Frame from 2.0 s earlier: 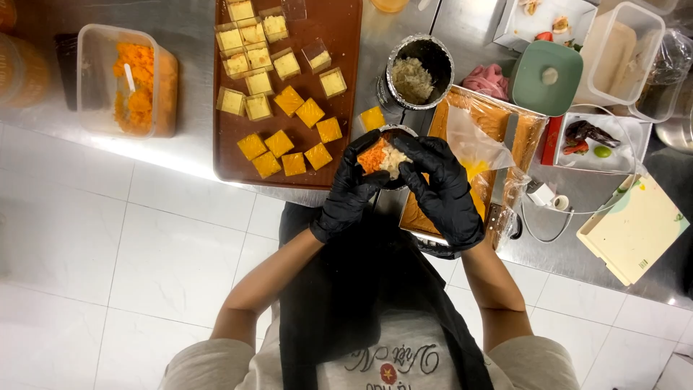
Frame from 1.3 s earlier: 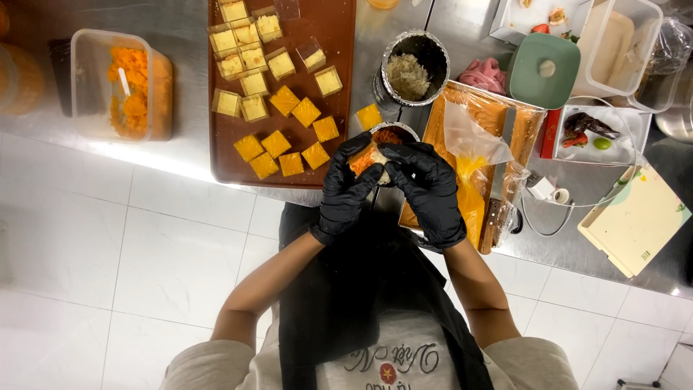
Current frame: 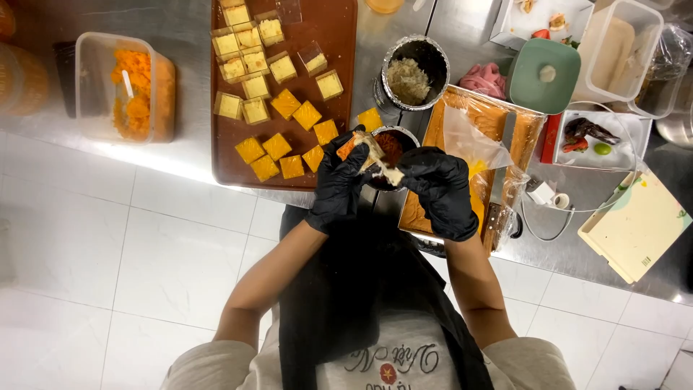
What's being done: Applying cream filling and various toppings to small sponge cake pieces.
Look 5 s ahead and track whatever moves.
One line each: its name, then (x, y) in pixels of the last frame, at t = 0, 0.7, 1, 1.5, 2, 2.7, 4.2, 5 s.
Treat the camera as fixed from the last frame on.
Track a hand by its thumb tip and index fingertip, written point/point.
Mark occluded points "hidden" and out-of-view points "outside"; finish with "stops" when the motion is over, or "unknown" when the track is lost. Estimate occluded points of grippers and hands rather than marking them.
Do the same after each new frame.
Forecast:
small sponge cake piece with toppings: (358, 151) (365, 153) (356, 150) (356, 154) (375, 163) (376, 169) (369, 170) (368, 182)
left hand: (361, 149)/(357, 134) (369, 161)/(361, 131) (363, 154)/(351, 134) (365, 161)/(352, 136) (382, 177)/(372, 144) (386, 182)/(379, 153) (366, 186)/(366, 150) (356, 189)/(362, 154)
right hand: (405, 181)/(413, 168) (408, 135)/(409, 111) (372, 164)/(377, 134) (374, 178)/(382, 140) (390, 180)/(401, 148) (400, 171)/(404, 151) (390, 178)/(389, 152) (397, 176)/(386, 155)

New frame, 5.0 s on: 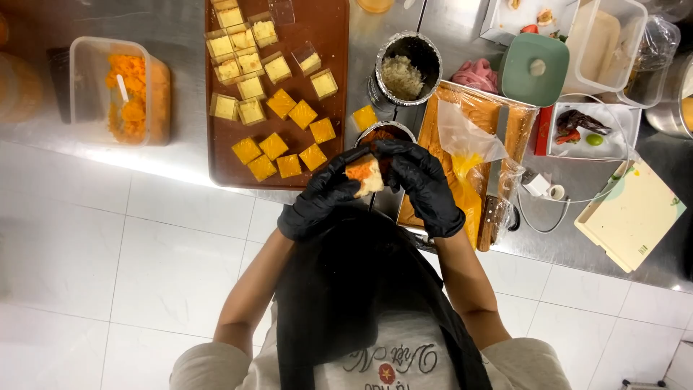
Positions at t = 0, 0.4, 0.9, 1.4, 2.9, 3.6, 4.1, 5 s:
small sponge cake piece with toppings: (365, 174) (358, 205) (307, 231) (269, 189) (143, 126) (166, 127) (219, 147) (231, 124)
black smartphone: (61, 85) (61, 85) (61, 85) (61, 85) (46, 67) (80, 77) stops
clear plastic tub of orange crumbs: (119, 92) (119, 92) (119, 92) (119, 92) (119, 92) (144, 75) (161, 43) (161, 43)
left hand: (353, 182)/(358, 148) (336, 215)/(350, 185) (294, 238)/(274, 211) (259, 188)/(245, 156) (76, 106)/(19, 83) (133, 117)/(130, 102) (151, 95)/(131, 80) (227, 139)/(214, 110)
right hand: (393, 167)/(382, 147) (368, 192)/(362, 181) (316, 211)/(304, 208) (280, 172)/(272, 166) (145, 108)/(142, 105) (161, 143)/(172, 105) (209, 164)/(223, 138) (233, 151)/(233, 100)

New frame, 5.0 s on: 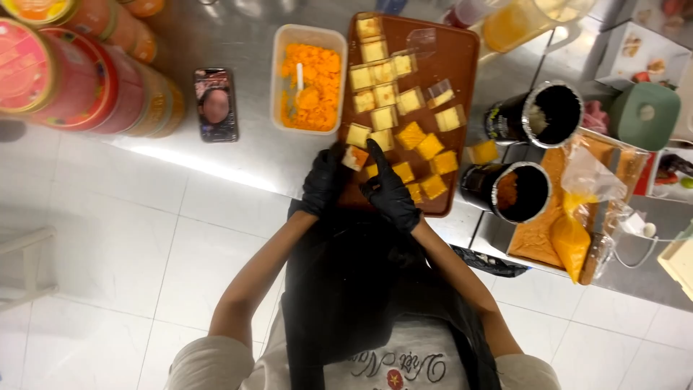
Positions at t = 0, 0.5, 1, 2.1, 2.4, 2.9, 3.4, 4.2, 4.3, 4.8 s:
small yellow-topped sponge cake piece: (383, 195) (383, 195) (383, 195) (466, 173) (476, 177) (481, 199) (474, 210) (475, 213) (471, 212) (456, 201)
clump of white shredded topping: hidden hidden (547, 116) (587, 112) (559, 161) (503, 189) (489, 203) (481, 209) (478, 208) (460, 195)
left hand: (346, 171)/(339, 143) (364, 206)/(363, 188) (390, 207)/(384, 189) (473, 191)/(467, 150) (473, 195)/(474, 155) (484, 220)/(492, 167) (468, 223)/(474, 189) (463, 223)/(467, 192) (463, 223)/(464, 191) (460, 203)/(460, 181)
right hand: (367, 187)/(373, 140) (535, 108)/(533, 96) (560, 117)/(556, 104) (597, 117)/(608, 100) (574, 167)/(583, 143) (516, 201)/(520, 176) (501, 214)/(498, 201) (501, 220)/(509, 194) (498, 214)/(504, 192) (487, 218)/(497, 195)

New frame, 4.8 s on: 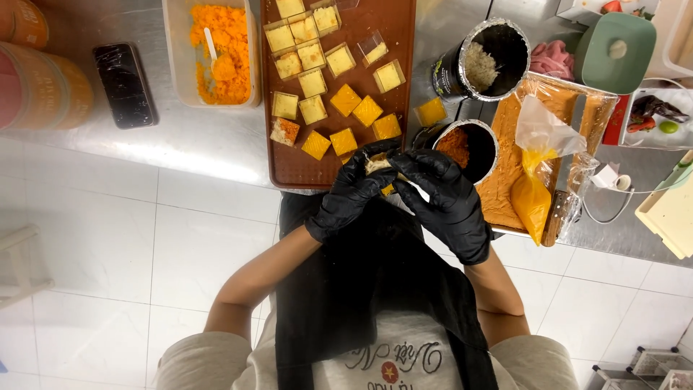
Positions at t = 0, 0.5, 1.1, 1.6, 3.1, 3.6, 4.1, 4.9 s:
small yellow-topped sponge cake piece: (381, 171) (381, 168) (383, 174) (385, 175) (401, 205) (398, 202) (397, 201) (454, 219)
clump of white shredded topping: (378, 165) (382, 164) (382, 170) (385, 170) (406, 212) (400, 201) (424, 208) (460, 217)
left hand: (388, 173)/(389, 148) (387, 172)/(383, 142) (396, 181)/(394, 153) (394, 185)/(394, 154) (393, 206)/(409, 179) (393, 204)/(403, 181) (400, 205)/(405, 182) (450, 210)/(453, 192)
right hand: (398, 189)/(399, 162) (403, 177)/(410, 147) (400, 183)/(407, 152) (400, 188)/(403, 153) (400, 204)/(397, 172) (404, 196)/(398, 171) (405, 199)/(394, 174) (467, 208)/(452, 189)

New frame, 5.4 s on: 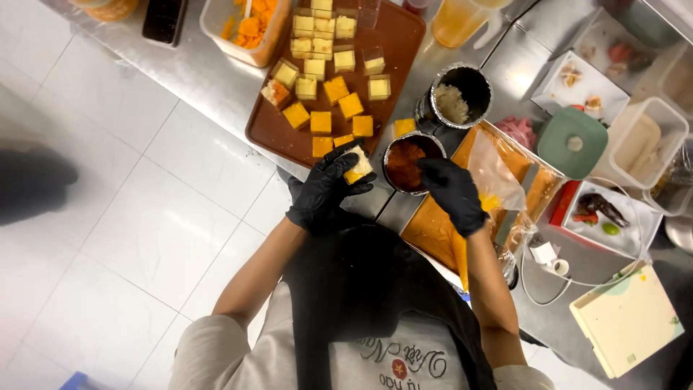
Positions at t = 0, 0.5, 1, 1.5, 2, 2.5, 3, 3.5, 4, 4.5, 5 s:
small yellow-topped sponge cake piece: (356, 166) (369, 164) (358, 163) (361, 164) (361, 159) (365, 155) (368, 155) stops
clump of white shredded topping: (361, 161) (371, 160) (361, 159) (363, 160) (364, 155) (368, 152) stops
left hand: (351, 158)/(361, 146) (361, 168)/(372, 141) (349, 166)/(363, 140) (348, 166)/(363, 142) (348, 158)/(362, 138) (351, 154)/(364, 135) (354, 154)/(367, 135) (357, 156)/(370, 134) (351, 154)/(366, 134) (352, 156)/(369, 136) (354, 159)/(370, 134)
right hand: (422, 179)/(420, 161) (397, 172)/(395, 161) (414, 164)/(411, 151) (418, 165)/(409, 153) (412, 161)/(412, 150) (411, 168)/(409, 154) (407, 170)/(404, 155) (409, 172)/(402, 154) (418, 169)/(411, 155) (416, 169)/(405, 150) (418, 157)/(411, 143)

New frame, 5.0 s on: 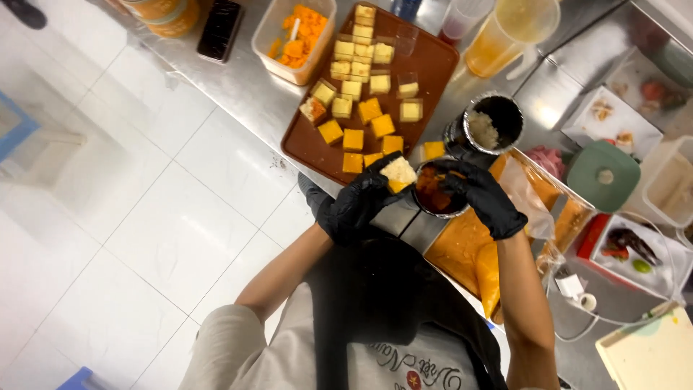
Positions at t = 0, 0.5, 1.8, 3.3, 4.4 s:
small yellow-topped sponge cake piece: (398, 174) (417, 178) (438, 179) (427, 183) (412, 172)
clump of white shredded topping: (400, 170) (419, 174) (444, 174) (431, 178) (414, 169)
pinch of orange floss topping: (449, 175) (463, 182) (435, 183) (427, 191) (405, 179)
left hand: (383, 179)/(399, 156) (404, 196)/(416, 159) (428, 195)/(433, 163) (416, 183)/(422, 162) (409, 187)/(408, 153)
right hand: (444, 181)/(437, 167) (460, 197)/(451, 170) (441, 203)/(442, 178) (439, 206)/(438, 190) (415, 192)/(421, 171)

